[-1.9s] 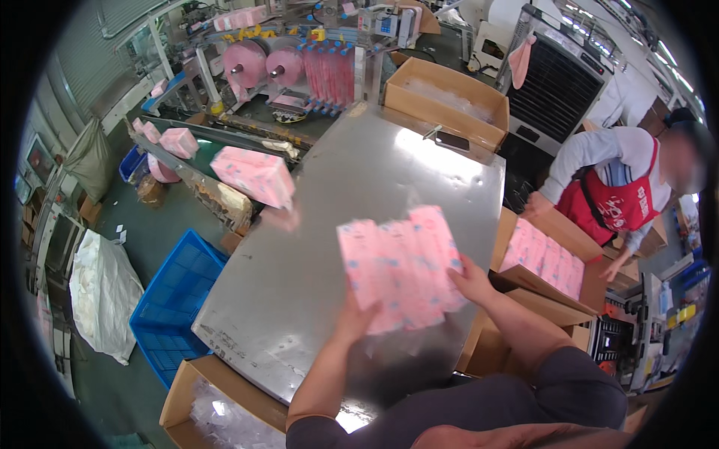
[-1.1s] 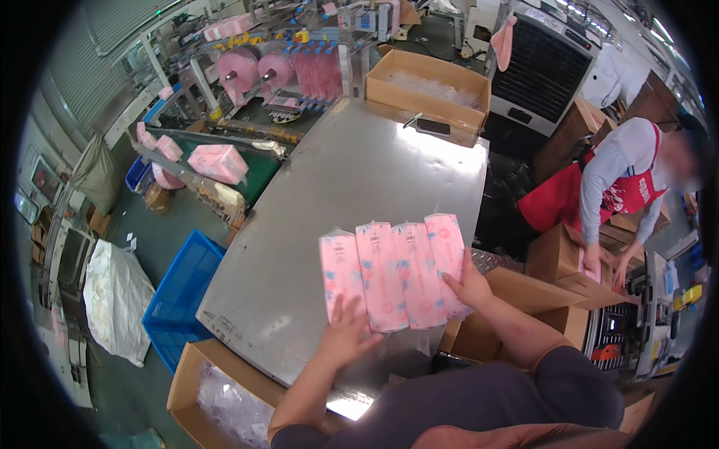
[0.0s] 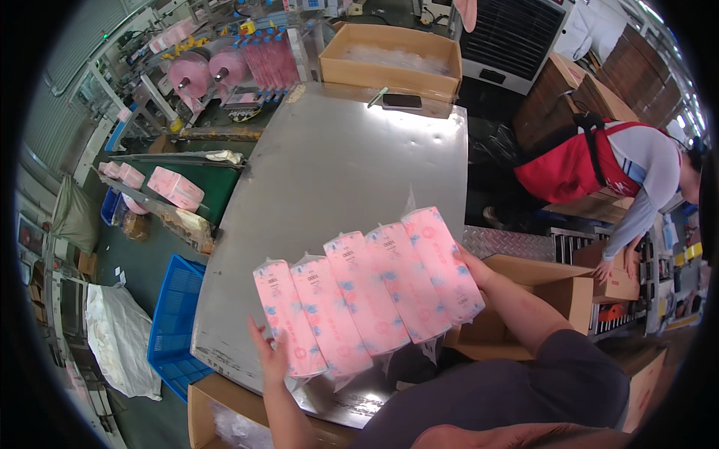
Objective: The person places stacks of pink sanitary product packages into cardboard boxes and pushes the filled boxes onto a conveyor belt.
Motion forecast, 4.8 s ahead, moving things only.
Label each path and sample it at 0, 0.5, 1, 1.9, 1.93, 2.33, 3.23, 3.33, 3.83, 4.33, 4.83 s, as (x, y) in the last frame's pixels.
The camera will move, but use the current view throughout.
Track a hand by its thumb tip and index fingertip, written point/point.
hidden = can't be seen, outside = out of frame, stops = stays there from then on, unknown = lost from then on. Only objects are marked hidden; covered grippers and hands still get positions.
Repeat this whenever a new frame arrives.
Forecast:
row of pink packages: (366, 294) (416, 270) (488, 311) (471, 310) (472, 310) (478, 299) (490, 307) stops
row of pink packages: hidden hidden hidden hidden hidden hidden (410, 238) (380, 227) (369, 214) (343, 214) (379, 290)
left hand: (284, 334)/(273, 322) (325, 291)/(334, 271) (476, 292)/(467, 286) (474, 325)/(470, 307) (475, 315)/(469, 298) (382, 257)/(357, 239) (366, 219)/(347, 202) (347, 202)/(326, 187) (319, 202)/(300, 190) (274, 186)/(259, 185) (380, 340)/(363, 321)
right hand: (451, 248)/(435, 246) (548, 229)/(515, 230) (568, 293)/(560, 295) (512, 344)/(506, 325) (513, 338)/(508, 319) (493, 335)/(486, 320) (400, 244)/(409, 204) (384, 236)/(396, 197) (367, 219)/(381, 182) (363, 213)/(375, 176) (425, 286)/(422, 251)

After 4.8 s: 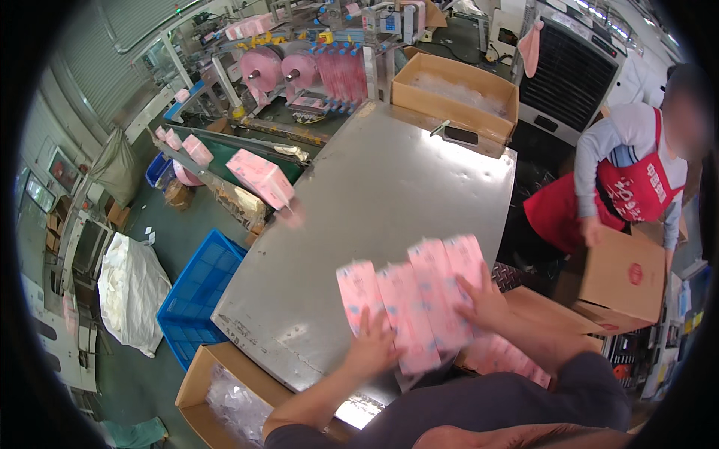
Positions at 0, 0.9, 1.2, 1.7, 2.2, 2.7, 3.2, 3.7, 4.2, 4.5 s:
row of pink packages: (413, 303) (405, 322) (403, 319) (559, 352) (533, 360) (544, 358) (554, 364) (562, 347) hidden hidden
cardboard box: (528, 335) (528, 335) (528, 335) (528, 335) (528, 335) (528, 335) (551, 363) (555, 360) (557, 358) (599, 349)
left hand: (402, 348)/(391, 327) (337, 357)/(332, 339) (311, 318)/(326, 312) (448, 310)/(459, 307) (502, 352)/(498, 323) (507, 353)/(514, 328) (516, 405)/(522, 375) (512, 348)/(503, 319) (509, 339)/(502, 325) (562, 342)/(553, 328)
right hand: (455, 307)/(458, 276) (484, 302)/(480, 287) (482, 290)/(464, 293) (628, 323)/(614, 322) (565, 363)/(572, 357) (552, 388)/(571, 363) (565, 383)/(571, 373) (586, 346)/(601, 331) (563, 372)/(574, 356) (599, 355)/(605, 343)

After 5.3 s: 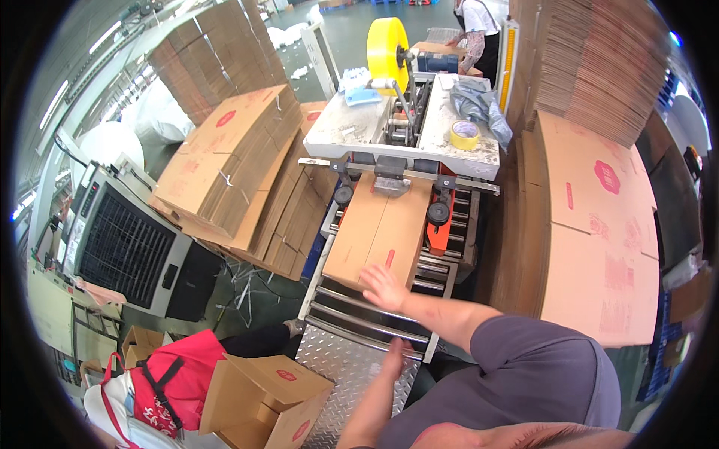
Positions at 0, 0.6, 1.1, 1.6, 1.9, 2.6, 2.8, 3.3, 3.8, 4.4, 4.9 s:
cardboard box: (380, 230) (419, 304) (419, 304) hidden hidden hidden hidden hidden hidden hidden hidden
cardboard box: (599, 230) (612, 240) (622, 294) outside outside (342, 435) (347, 418) (354, 428) (342, 441) (362, 434) (372, 417)
left hand: (398, 340)/(402, 344) (370, 445)/(363, 438) outside/(344, 440) outside outside outside outside/(363, 442) outside outside outside outside
right hand: (367, 293)/(364, 273) (547, 335)/(567, 309) (558, 436)/(559, 438) (390, 438)/(407, 410) (389, 441)/(361, 428) (346, 416)/(356, 397) (376, 395)/(378, 389) (345, 429)/(324, 422) (376, 373)/(383, 364) outside (424, 346)/(431, 333)

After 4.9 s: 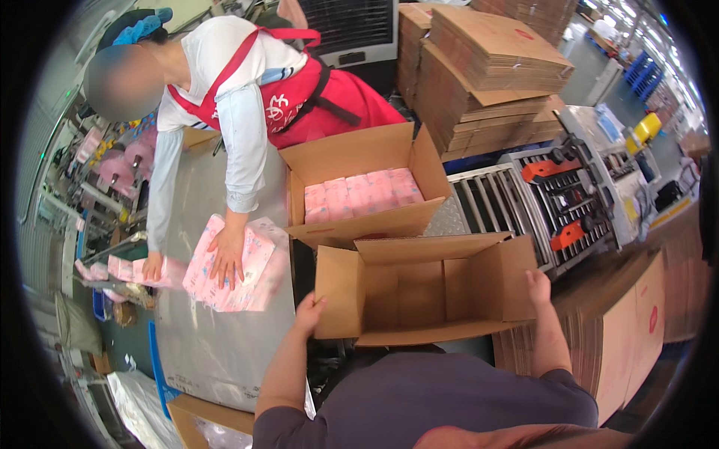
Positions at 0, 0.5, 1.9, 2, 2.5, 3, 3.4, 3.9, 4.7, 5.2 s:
cardboard box: (421, 290) (409, 281) (386, 269) (389, 265) (393, 259) (396, 261) (396, 261) (391, 268) (385, 271) (390, 280)
small clear plastic hooks: hidden hidden hidden hidden hidden hidden (264, 431) (249, 448) (237, 438) (416, 281)
left hand: (329, 299)/(322, 286) (325, 305)/(326, 309) (274, 434)/(265, 436) (274, 438)/(269, 437) (267, 426)/(267, 427) (272, 434)/(262, 430) (269, 427)/(267, 428) (253, 444)/(256, 444) (229, 435)/(229, 431) (397, 299)/(400, 288)
right hand: (523, 275)/(528, 274) (508, 254)/(506, 259) (466, 281)/(467, 273) (469, 276)/(470, 268) (473, 272)/(476, 264) (474, 271)/(475, 266) (473, 270)/(474, 265) (478, 273)/(477, 267) (468, 281)/(466, 269) (462, 286)/(468, 272)

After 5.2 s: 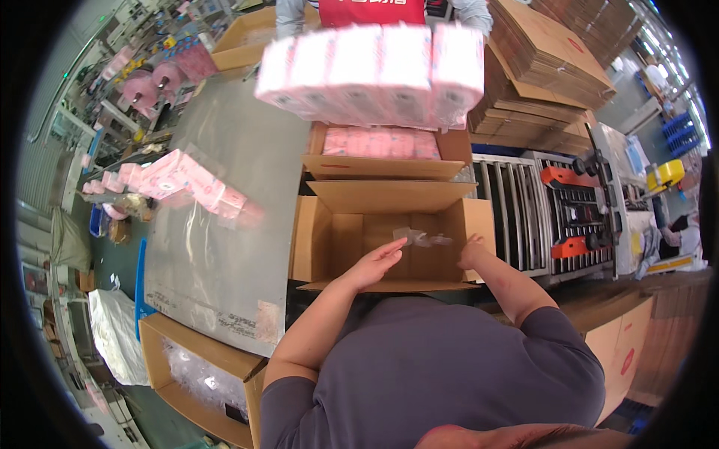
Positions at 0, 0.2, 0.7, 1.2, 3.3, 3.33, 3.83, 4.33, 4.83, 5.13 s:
row of pink packages: hidden hidden hidden (231, 177) (220, 250) (220, 250) (229, 244) (355, 226) (378, 243) (381, 243)
cardboard box: (390, 238) (392, 242) (387, 236) (367, 226) stops
left hand: (395, 250)/(400, 240) (362, 254)/(363, 244) (251, 199)/(239, 189) (170, 186)/(150, 189) (251, 310)/(234, 272) (256, 313)/(242, 272) (191, 283)/(206, 270) (250, 201)/(280, 204) (341, 277)/(353, 255) (352, 286)/(363, 263)
right hand: (459, 264)/(468, 252) (459, 263)/(470, 251) (412, 249)/(413, 224) (229, 195)/(246, 156) (273, 223)/(275, 178) (272, 221)/(275, 176) (270, 185)/(263, 201) (473, 122)/(438, 133) (425, 273)/(416, 243) (409, 286)/(398, 271)

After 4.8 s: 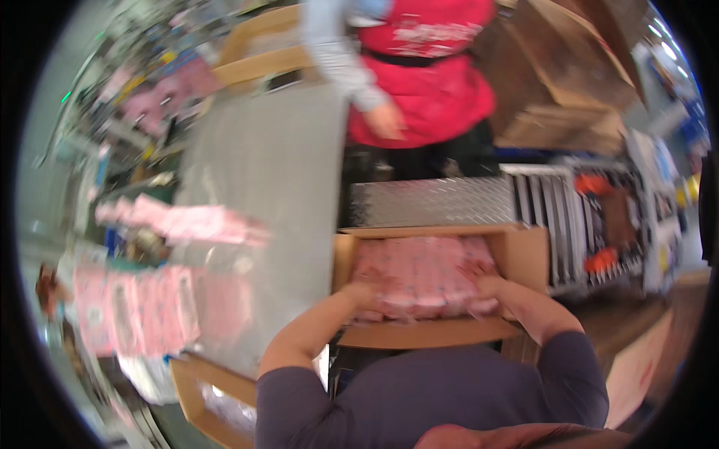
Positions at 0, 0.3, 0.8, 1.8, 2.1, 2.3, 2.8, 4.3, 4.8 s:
row of pink packages: (422, 276) (422, 275) (356, 303) stops
row of pink packages: hidden hidden hidden (276, 224) (280, 251) (271, 257) (273, 256) (249, 319) (259, 300)
left hand: (384, 314)/(396, 289) (394, 320)/(405, 294) (256, 301)/(251, 294) (192, 315)/(191, 295) (163, 271)/(146, 260) (118, 304)/(95, 301) (251, 306)/(222, 287) (286, 373)/(247, 354) (212, 348)/(223, 333)
right hand: (468, 302)/(459, 270) (450, 314)/(439, 300) (323, 269)/(308, 253) (304, 256)/(297, 203) (309, 275)/(305, 222) (294, 277)/(293, 223) (293, 278)/(295, 225) (257, 216)/(234, 186) (305, 243)/(307, 225)

